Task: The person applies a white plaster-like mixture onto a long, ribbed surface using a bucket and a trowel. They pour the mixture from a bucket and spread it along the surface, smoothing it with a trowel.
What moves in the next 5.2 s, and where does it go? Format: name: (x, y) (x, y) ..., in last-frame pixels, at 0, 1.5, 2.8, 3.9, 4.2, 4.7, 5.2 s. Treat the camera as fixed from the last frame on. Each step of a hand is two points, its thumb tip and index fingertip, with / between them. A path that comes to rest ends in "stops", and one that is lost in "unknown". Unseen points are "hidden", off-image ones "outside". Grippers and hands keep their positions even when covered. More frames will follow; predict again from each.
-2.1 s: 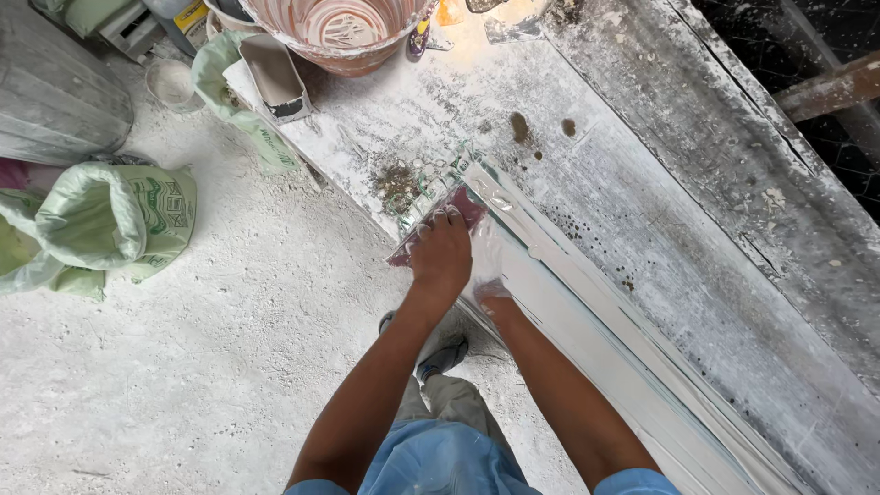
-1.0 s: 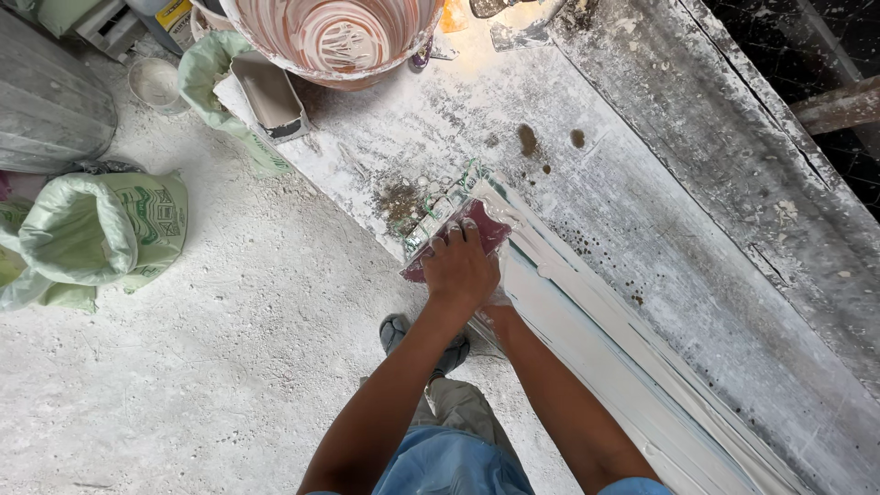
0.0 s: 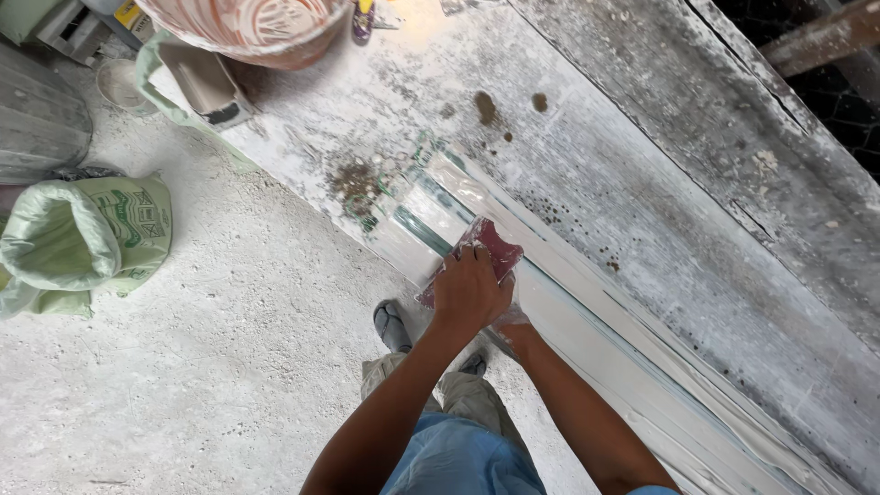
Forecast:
maroon plastic scraper: (474, 264) outside outside outside outside outside outside
left hand: (508, 280)/(478, 256) outside outside outside outside outside outside
right hand: (508, 263)/(473, 241) (805, 439)/(779, 425) outside outside outside outside (876, 399)/(874, 418)

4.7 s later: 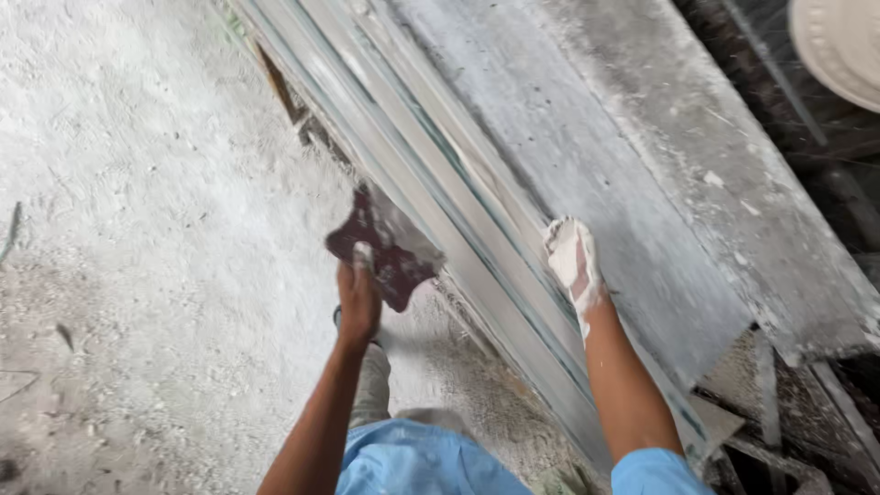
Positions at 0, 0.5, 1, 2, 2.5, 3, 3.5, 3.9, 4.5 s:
maroon plastic scraper: (385, 252) (206, 116) outside outside outside outside outside outside (357, 59)
left hand: (360, 253)/(378, 252) (174, 122)/(188, 109) outside outside outside outside outside outside (373, 67)/(359, 64)
right hand: (578, 231)/(565, 232) (470, 71)/(465, 93) outside outside outside outside outside outside (399, 116)/(383, 107)

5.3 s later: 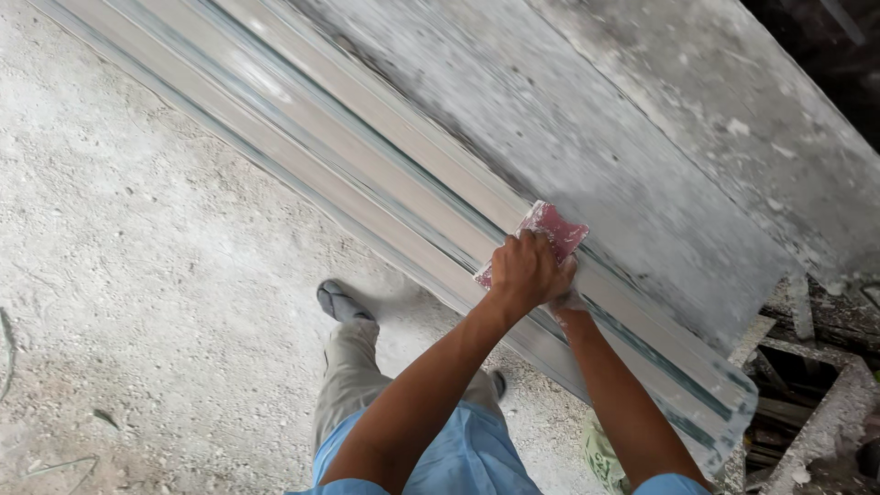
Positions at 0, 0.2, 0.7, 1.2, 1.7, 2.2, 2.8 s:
maroon plastic scraper: (536, 247) (623, 314) (735, 440) (765, 458) (786, 471) (632, 461) (557, 448)
left hand: (573, 258)/(538, 246) (659, 334)/(623, 320) (769, 466)/(726, 446) (797, 485)/(761, 473) (810, 473)/(781, 460) (623, 468)/(630, 447) (536, 455)/(554, 440)
right hand: (525, 256)/(526, 236) (589, 311)/(592, 290) (665, 414)/(644, 400) (688, 424)/(673, 415) (774, 402)/(765, 397) (771, 406)/(766, 396) (727, 402)/(731, 404)

